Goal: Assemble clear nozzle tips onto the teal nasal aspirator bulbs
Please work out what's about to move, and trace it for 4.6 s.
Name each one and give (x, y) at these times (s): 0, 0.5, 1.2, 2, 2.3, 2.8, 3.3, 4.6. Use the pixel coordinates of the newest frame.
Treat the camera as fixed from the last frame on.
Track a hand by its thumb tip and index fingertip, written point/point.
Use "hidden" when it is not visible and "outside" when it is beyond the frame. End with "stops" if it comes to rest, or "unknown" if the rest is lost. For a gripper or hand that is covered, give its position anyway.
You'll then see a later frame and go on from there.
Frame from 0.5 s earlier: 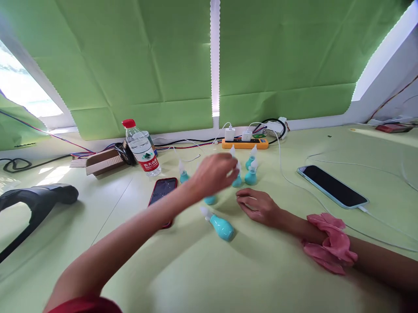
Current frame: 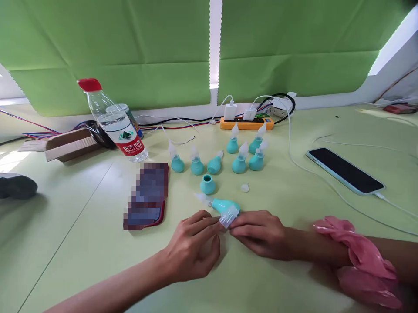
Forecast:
clear nozzle tip: (228, 217) (239, 186) (233, 174) (224, 223) (222, 216) (219, 214) (219, 216) (220, 218)
long teal aspirator with nozzle: (223, 206) (226, 198) (224, 187) stops
left hand: (218, 234)/(232, 228) (224, 230)/(226, 210) (223, 235)/(231, 217) (225, 233)/(225, 215) (217, 223)/(220, 215) (215, 222)/(217, 214) (215, 223)/(219, 215) (220, 224)/(221, 216)
right hand: (238, 239)/(235, 241) (242, 233)/(240, 242) (239, 178)/(231, 170) (226, 230)/(223, 223) (241, 219)/(240, 205) (236, 207)/(236, 201) (232, 209)/(223, 205) (226, 219)/(223, 217)

